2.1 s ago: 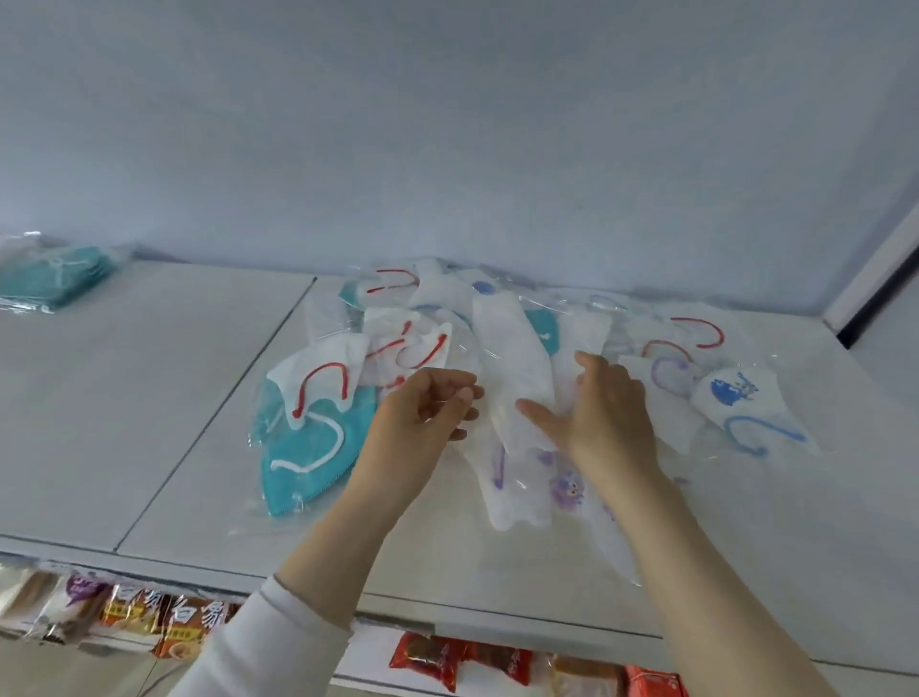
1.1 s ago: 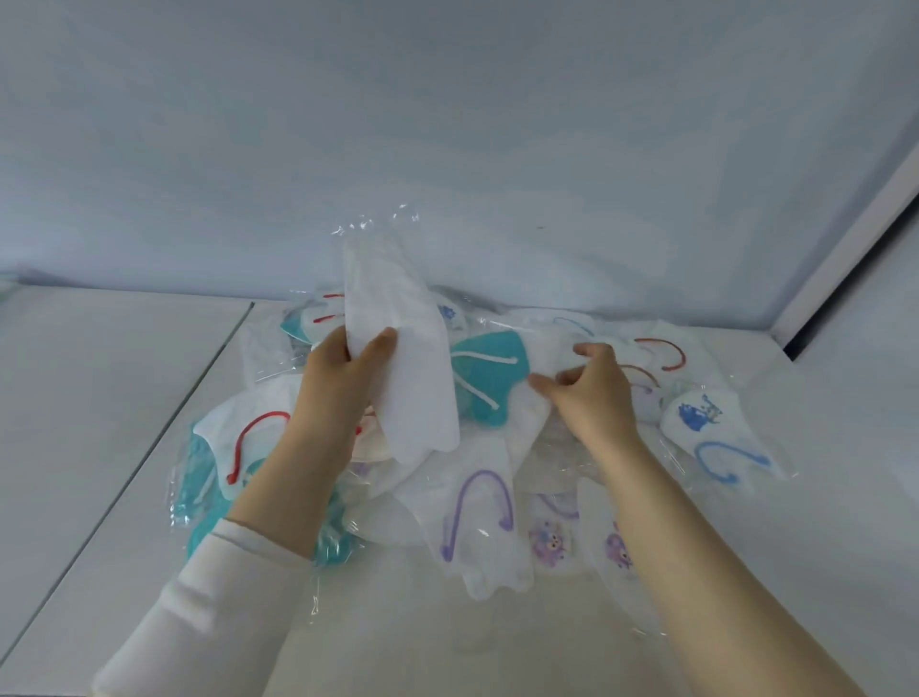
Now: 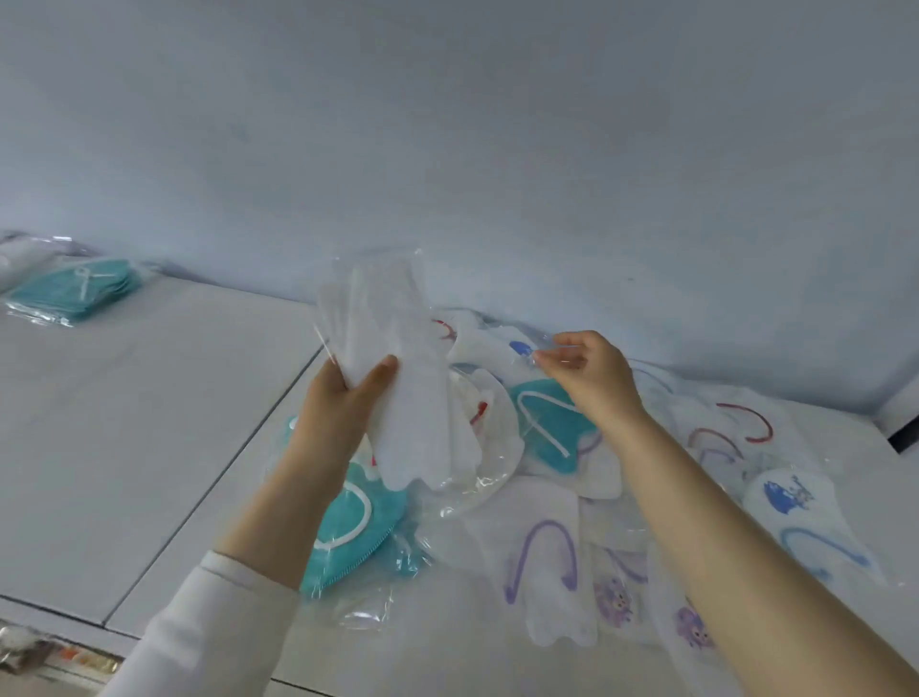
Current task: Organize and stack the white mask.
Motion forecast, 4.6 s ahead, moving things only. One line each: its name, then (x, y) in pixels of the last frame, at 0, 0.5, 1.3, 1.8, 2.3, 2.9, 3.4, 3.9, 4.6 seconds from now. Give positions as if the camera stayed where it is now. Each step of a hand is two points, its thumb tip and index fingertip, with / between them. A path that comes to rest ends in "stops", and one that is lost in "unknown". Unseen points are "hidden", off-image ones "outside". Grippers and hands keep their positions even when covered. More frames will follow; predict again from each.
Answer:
long white wrapped mask stack: (395, 366) (304, 393) (298, 348) (148, 364) (266, 374) (388, 388) (430, 385) (261, 418) (175, 431)
long white wrapped mask: (358, 366) (358, 366) (358, 366) (358, 366) (358, 366) (358, 366) (358, 366) (358, 366) (315, 383)
bunch of assorted wrapped masks: (481, 460) (481, 460) (481, 460) (443, 423) (610, 325) (598, 429) (584, 428) stops
teal wrapped mask: hidden hidden hidden hidden (680, 253) (713, 405) (708, 426) stops
left hand: (391, 358)/(388, 352) (287, 374)/(288, 369) (273, 321)/(279, 329) (112, 346)/(123, 341) (240, 352)/(247, 358) (370, 357)/(370, 361) (415, 350)/(411, 349) (233, 385)/(232, 386) (136, 401)/(139, 403)
right hand: (533, 349)/(554, 339) (518, 311)/(525, 317) (430, 513)/(419, 390) (428, 411)/(415, 391) (711, 294)/(707, 306) (661, 421)/(661, 436) (536, 482)/(550, 394) (356, 367)/(375, 334) (299, 361)/(323, 355)

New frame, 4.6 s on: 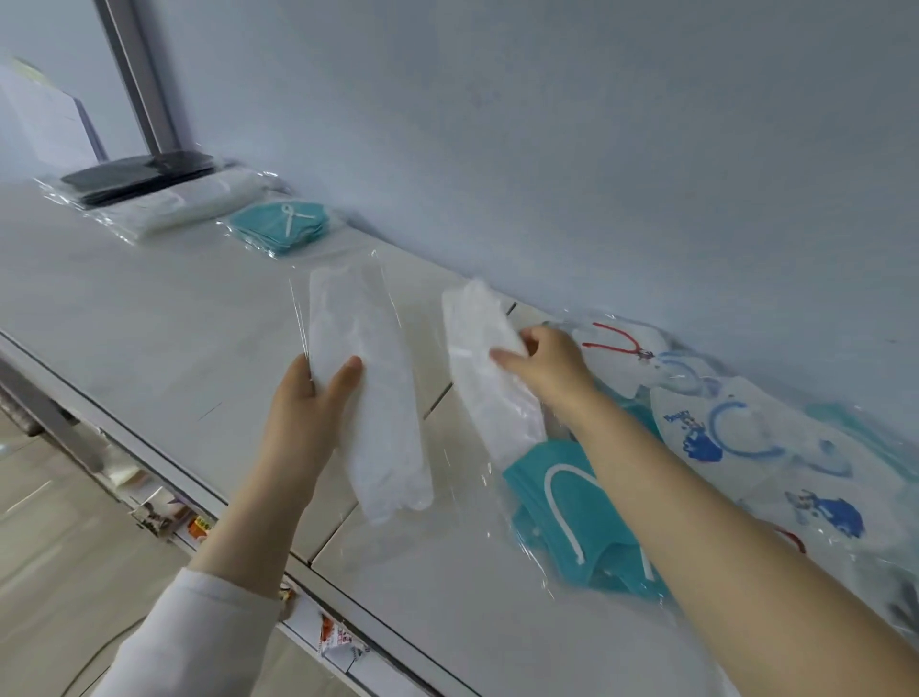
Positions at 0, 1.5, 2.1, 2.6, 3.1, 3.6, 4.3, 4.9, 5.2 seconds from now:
long white wrapped mask stack: (369, 388) (735, 675) outside outside outside outside (34, 144) (147, 176) (160, 182)
left hand: (352, 353)/(349, 354) (681, 538)/(655, 509) outside outside outside outside (78, 159)/(91, 157) (181, 176)/(153, 162) (182, 179)/(190, 177)
right hand: (486, 346)/(503, 343) outside outside outside outside outside (55, 194)/(87, 210) (197, 187)/(225, 199) (198, 185)/(223, 203)

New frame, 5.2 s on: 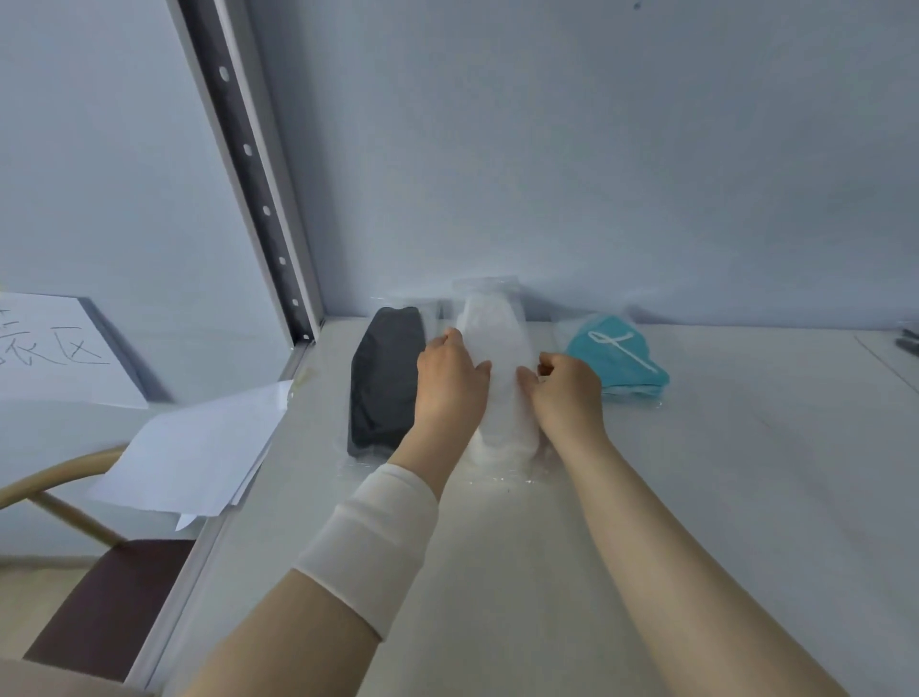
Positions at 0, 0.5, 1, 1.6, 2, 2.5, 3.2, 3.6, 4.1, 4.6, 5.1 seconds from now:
left hand: (485, 360)/(463, 351) (714, 372)/(704, 335) outside outside outside outside outside outside outside outside outside
right hand: (522, 361)/(535, 366) (791, 396)/(801, 363) outside outside outside outside outside outside outside outside outside

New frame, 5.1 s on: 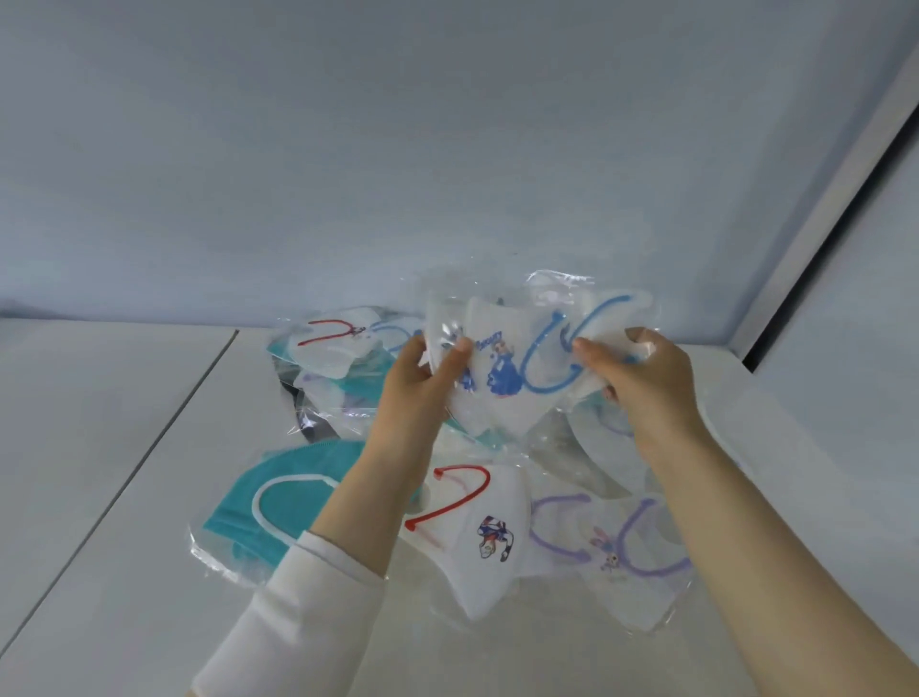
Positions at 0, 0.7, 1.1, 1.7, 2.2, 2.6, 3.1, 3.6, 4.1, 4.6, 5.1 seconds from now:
blue-print child mask stack: (452, 352) (515, 372) (552, 370) (554, 402) (686, 483) (792, 473) (784, 492) (785, 494) (351, 455) (208, 370) (234, 370)
blue-print child mask: (531, 359) (594, 373) hidden hidden hidden hidden hidden hidden hidden hidden hidden
blue-print child mask: hidden hidden (683, 439) (776, 432) hidden hidden hidden hidden hidden hidden hidden
blue-print child mask: (398, 333) (398, 333) (398, 333) (398, 333) (398, 333) (398, 333) (398, 333) (398, 333) (398, 333) (387, 334) (394, 254)
left hand: (468, 345)/(469, 341) (523, 358)/(523, 357) (539, 361)/(537, 355) (541, 396)/(534, 388) (705, 468)/(655, 438) (747, 472)/(710, 416) (758, 512)/(707, 458) (760, 516)/(735, 477) (330, 462)/(329, 457) (199, 375)/(195, 374) (226, 364)/(225, 356)
right hand: (573, 336)/(594, 336) (594, 371)/(610, 379) (692, 419)/(737, 411) (843, 407)/(868, 398) (719, 398)/(739, 381) (865, 462)/(825, 440) (871, 525)/(824, 489) (790, 469)/(810, 460) (507, 404)/(518, 386) (386, 337)/(400, 331) (411, 263)/(408, 250)

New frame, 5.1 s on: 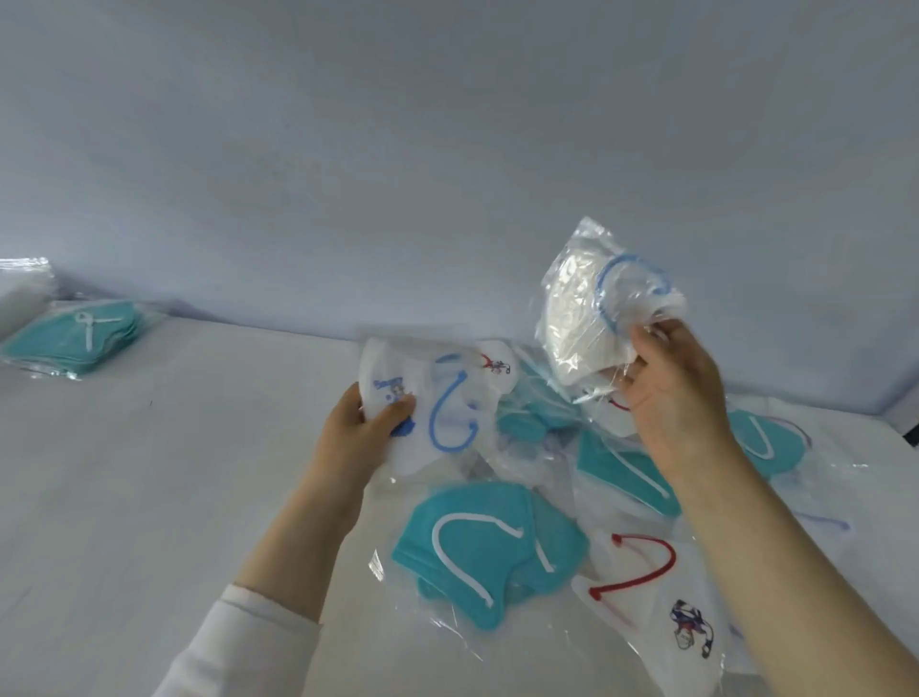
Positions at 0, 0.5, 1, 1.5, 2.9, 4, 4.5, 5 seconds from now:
blue-print child mask stack: (424, 405) (489, 405) (628, 469) outside outside (473, 386) (499, 374) (524, 378)
blue-print child mask: (603, 309) (559, 431) hidden hidden hidden hidden hidden hidden
teal wrapped mask: (765, 443) (765, 443) (765, 443) (765, 443) (765, 443) (765, 443) (765, 443) (758, 463)
left hand: (411, 397)/(410, 388) (495, 397)/(515, 404) (619, 463)/(614, 429) outside outside (457, 380)/(461, 367) (485, 369)/(488, 361) (508, 374)/(510, 364)
right hand: (621, 320)/(621, 308) (605, 434)/(586, 449) (681, 489)/(694, 442) outside outside (622, 457)/(638, 385) (612, 490)/(610, 420) (696, 459)/(694, 424)

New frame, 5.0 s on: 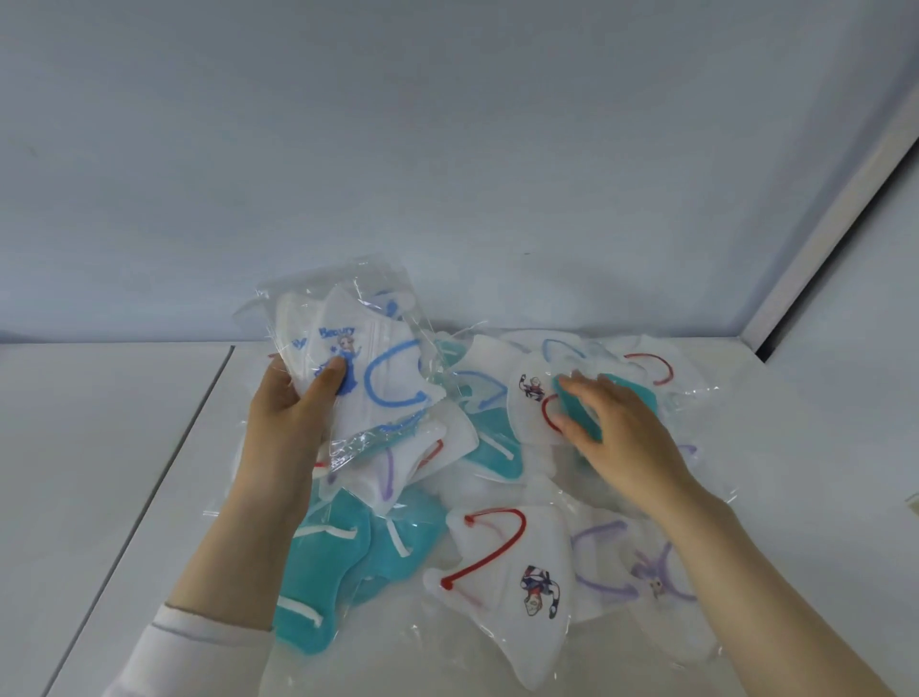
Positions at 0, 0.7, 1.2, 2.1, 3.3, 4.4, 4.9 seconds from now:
blue-print child mask stack: (356, 359) (386, 347) (339, 351) (467, 371) (422, 356) (438, 352) (381, 351)
blue-print child mask: (553, 349) (495, 349) (518, 247) (539, 407) hidden hidden hidden
blue-print child mask: hidden hidden (540, 354) hidden (531, 354) (489, 347) hidden
teal wrapped mask: (606, 405) (661, 490) stops
left hand: (336, 358)/(338, 347) (373, 343)/(371, 334) (324, 351)/(323, 345) (462, 375)/(458, 359) (407, 353)/(402, 345) (425, 350)/(444, 342) (367, 358)/(373, 346)
right hand: (552, 411)/(554, 375) (475, 363)/(510, 343) (561, 229)/(572, 234) (532, 365)/(524, 355) (529, 348)/(550, 323) (512, 401)/(489, 394) (534, 353)/(563, 326)

